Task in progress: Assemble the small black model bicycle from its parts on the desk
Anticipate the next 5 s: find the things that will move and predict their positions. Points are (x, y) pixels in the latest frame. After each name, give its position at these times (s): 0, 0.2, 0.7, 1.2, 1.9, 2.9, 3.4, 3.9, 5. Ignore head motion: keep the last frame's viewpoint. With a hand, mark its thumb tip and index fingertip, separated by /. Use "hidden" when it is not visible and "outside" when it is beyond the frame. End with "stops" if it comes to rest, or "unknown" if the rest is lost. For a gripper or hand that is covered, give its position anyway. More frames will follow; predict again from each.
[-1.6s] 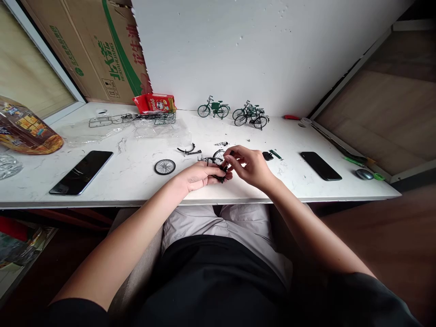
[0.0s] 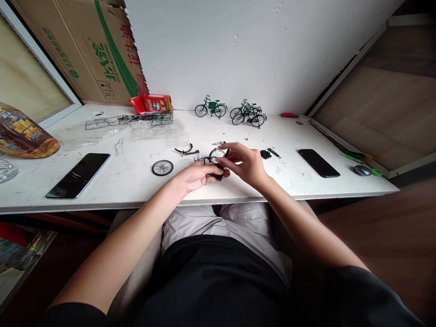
right hand: (219, 161)/(218, 150) (223, 157)/(214, 147) (219, 159)/(217, 151) (222, 156)/(213, 153) (228, 153)/(215, 156) (229, 156)/(220, 162) (228, 159)/(212, 160) (221, 160)/(214, 159) (223, 160)/(220, 165)

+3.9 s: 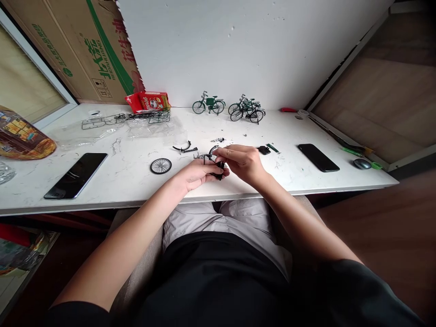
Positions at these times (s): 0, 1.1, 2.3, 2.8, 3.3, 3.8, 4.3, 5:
partly assembled black model bicycle: (211, 161) (210, 160) (211, 161) (211, 161) (211, 161) (209, 158) (197, 145) (198, 147)
left hand: (225, 171)/(222, 168) (224, 171)/(222, 168) (226, 172)/(226, 168) (226, 172)/(225, 169) (226, 172)/(226, 168) (225, 167)/(223, 163) (216, 159)/(212, 146) (211, 159)/(210, 148)
right hand: (219, 156)/(212, 155) (221, 156)/(218, 162) (220, 154)/(226, 156) (221, 156)/(214, 150) (220, 157)/(228, 158) (222, 159)/(215, 155) (224, 161)/(217, 159) (218, 156)/(223, 171)

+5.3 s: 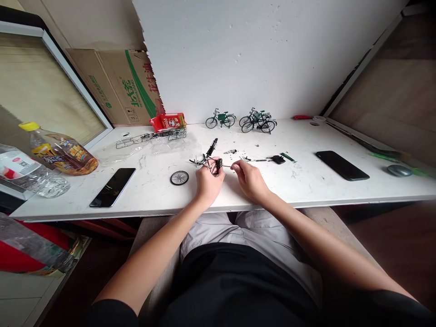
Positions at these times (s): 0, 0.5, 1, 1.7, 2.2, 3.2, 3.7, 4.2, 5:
right hand: (234, 165)/(233, 170) (234, 172)/(233, 174) (233, 168)/(232, 176) (235, 171)/(233, 173) (235, 177)/(231, 178) (233, 164)/(232, 178) (235, 167)/(234, 169) (240, 173)/(233, 172) (236, 172)/(238, 180)

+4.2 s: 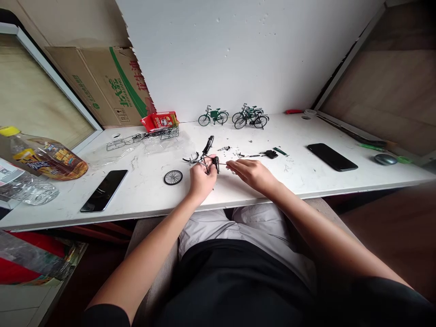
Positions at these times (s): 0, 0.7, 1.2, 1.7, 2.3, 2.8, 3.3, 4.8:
right hand: (232, 169)/(227, 168) (229, 168)/(231, 176) (226, 164)/(226, 175) (226, 159)/(226, 173) (228, 160)/(227, 169) (229, 171)/(228, 173) (226, 162)/(225, 175) (225, 166)/(227, 177)

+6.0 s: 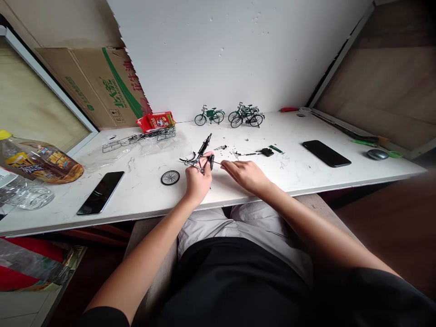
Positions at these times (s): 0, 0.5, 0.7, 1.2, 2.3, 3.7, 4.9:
small screwdriver: (221, 164) (221, 166) (221, 165) (234, 151) (239, 150) (236, 150) (237, 141)
right hand: (224, 169)/(223, 169) (223, 166)/(224, 175) (219, 163)/(222, 176) (227, 154)/(234, 165) (219, 164)/(237, 162) (219, 163)/(236, 163) (240, 145)/(232, 148)

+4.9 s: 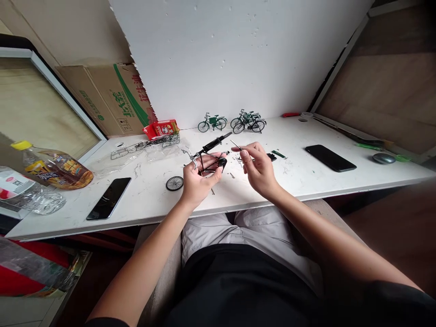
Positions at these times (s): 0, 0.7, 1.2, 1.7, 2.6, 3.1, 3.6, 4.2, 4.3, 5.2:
partly assembled black model bicycle: (210, 156) (200, 152) (199, 153) (204, 154) (210, 155) (211, 156) (209, 155) (215, 153) (216, 153) (213, 150)
small screwdriver: (240, 148) (228, 164) (224, 164) (222, 167) (224, 168) (224, 169) (224, 168) (230, 163) stops
left hand: (225, 167)/(219, 155) (216, 159)/(209, 150) (210, 163)/(207, 150) (211, 166)/(208, 153) (212, 168)/(211, 154) (213, 169)/(213, 155) (213, 169)/(213, 155) (218, 174)/(217, 152) (218, 174)/(218, 152) (214, 163)/(217, 148)
right hand: (242, 152)/(235, 154) (232, 171)/(228, 169) (235, 175)/(225, 165) (234, 178)/(222, 167) (236, 176)/(226, 165) (232, 176)/(224, 167) (228, 174)/(224, 174) (233, 165)/(229, 167) (233, 164)/(229, 165) (237, 169)/(230, 159)

